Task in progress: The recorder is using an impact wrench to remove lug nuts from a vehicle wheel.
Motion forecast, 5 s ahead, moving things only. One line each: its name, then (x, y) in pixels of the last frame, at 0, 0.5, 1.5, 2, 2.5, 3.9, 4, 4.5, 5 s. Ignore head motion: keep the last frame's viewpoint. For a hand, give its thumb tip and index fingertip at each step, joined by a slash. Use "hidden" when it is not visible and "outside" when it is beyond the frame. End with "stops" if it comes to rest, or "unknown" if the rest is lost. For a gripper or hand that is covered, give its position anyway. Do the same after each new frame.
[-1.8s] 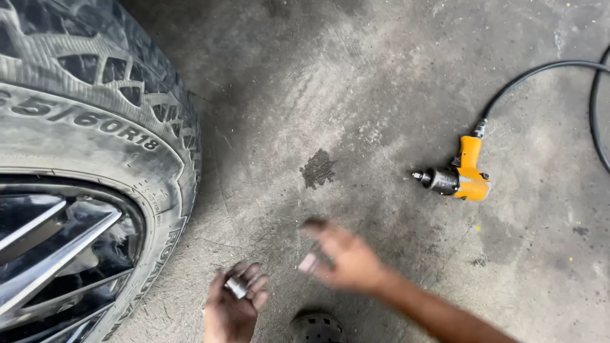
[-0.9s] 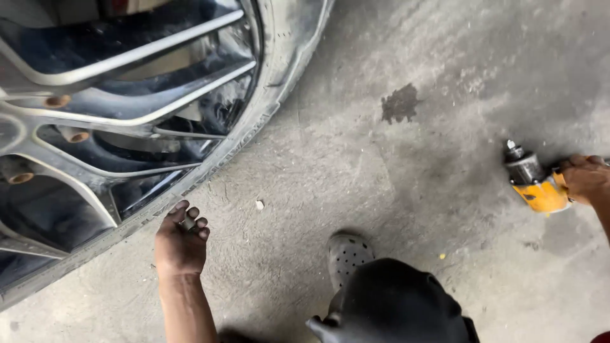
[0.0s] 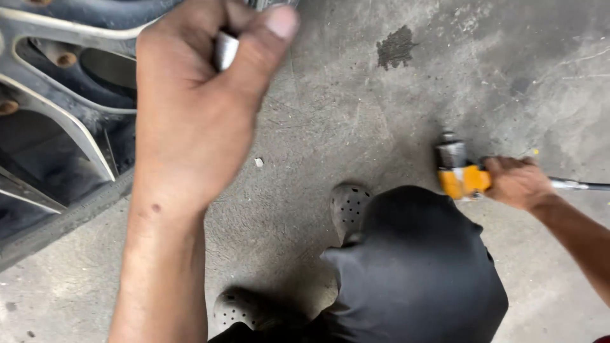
yellow pneumatic impact wrench with air hose: (460, 175) (232, 149) (177, 213) (184, 260) (169, 217) (84, 241) (63, 280) outside (55, 262)
chrome socket: (226, 51) (193, 113) (168, 157) (184, 195) (169, 161) outside outside outside outside
left hand: (297, 20)/(271, 70) (30, 93)/(61, 81) (188, 150)/(184, 150) (197, 161)/(194, 162) (181, 141)/(181, 145) outside outside outside outside
right hand: (486, 192)/(493, 170) (327, 131)/(294, 79) unknown

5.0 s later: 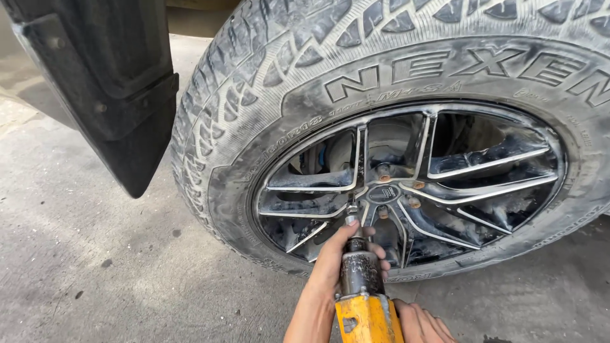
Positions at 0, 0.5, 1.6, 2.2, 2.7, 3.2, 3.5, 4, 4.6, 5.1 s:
yellow pneumatic impact wrench with air hose: (365, 300) (370, 298) (354, 287) (356, 276) (354, 275) (357, 276) stops
chrome socket: (353, 219) hidden (347, 214) (348, 211) (345, 207) (348, 207) stops
left hand: (352, 222)/(370, 232) (347, 227)/(352, 234) (340, 207)/(353, 220) (342, 196)/(356, 207) (332, 193)/(358, 202) (335, 194)/(360, 200) (335, 195)/(359, 200) (333, 194)/(355, 193) (336, 195)/(353, 199) (339, 193)/(358, 196)
right hand: (393, 319)/(398, 296) (404, 324)/(415, 298) (386, 306)/(387, 281) (382, 295)/(389, 269) (381, 304)/(392, 271) (388, 300)/(395, 273) (390, 297)/(395, 273) (390, 300)/(398, 274) (380, 312)/(398, 271) (383, 305)/(393, 265)

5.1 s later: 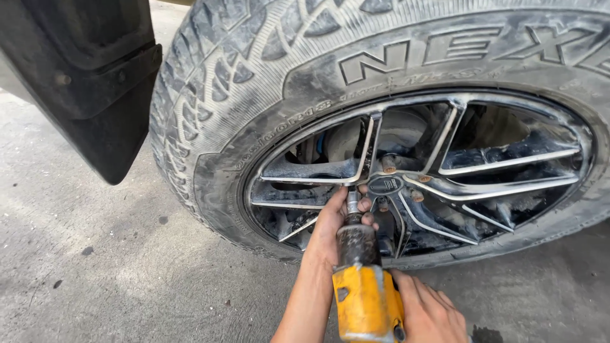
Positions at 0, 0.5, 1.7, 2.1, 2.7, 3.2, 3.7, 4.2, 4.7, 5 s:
right hand: (386, 308)/(397, 264) (376, 328)/(395, 259) (371, 319)/(387, 261) (380, 322)/(393, 268) (371, 317)/(395, 266) (366, 319)/(393, 259) (384, 318)/(396, 263) (381, 315)/(397, 269) (377, 309)/(396, 263) (380, 315)/(401, 265)

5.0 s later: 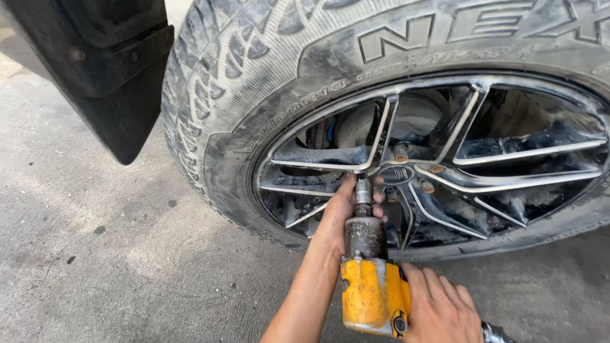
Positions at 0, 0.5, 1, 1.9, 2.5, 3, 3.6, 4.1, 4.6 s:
yellow pneumatic impact wrench with air hose: (372, 271) (371, 268) (369, 267) (367, 263) stops
left hand: (350, 172)/(379, 181) (351, 173)/(379, 181) (351, 172)/(376, 180) (347, 169)/(369, 175) (347, 170)/(369, 173) (345, 169)/(368, 175) (345, 169)/(370, 174) (346, 168)/(372, 172) (352, 169)/(367, 177)
right hand: (385, 307)/(408, 258) (395, 303)/(407, 264) (379, 307)/(405, 251) (396, 285)/(404, 250) (378, 302)/(403, 248) (382, 303)/(403, 259) (378, 298)/(397, 255) (372, 295)/(390, 245) (378, 295)/(396, 255)

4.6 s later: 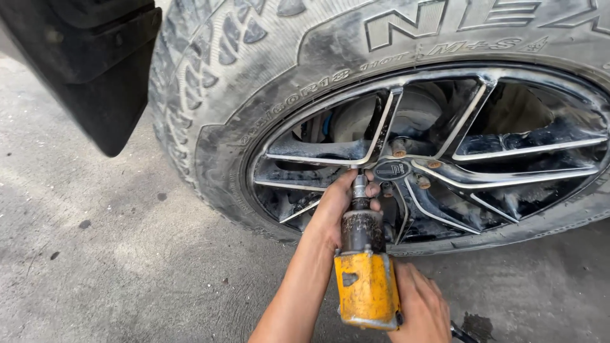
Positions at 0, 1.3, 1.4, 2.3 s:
left hand: (354, 168)/(370, 176) (352, 284)/(346, 278) (356, 293)/(349, 284) (336, 286)/(323, 273)

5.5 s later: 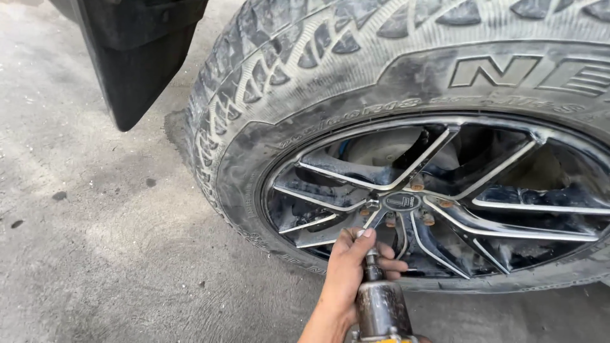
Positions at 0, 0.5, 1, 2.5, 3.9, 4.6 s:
yellow pneumatic impact wrench with air hose: (383, 316) (385, 314) (386, 321) (403, 320) (390, 295) (387, 304)
chrome socket: (370, 250) (368, 242) (370, 243) (387, 241) (382, 218) (384, 222)
left hand: (368, 229)/(367, 237) (364, 227)/(375, 224) (371, 226)/(377, 236) (379, 230)/(400, 239) (381, 207)/(398, 218) (387, 215)/(401, 220)

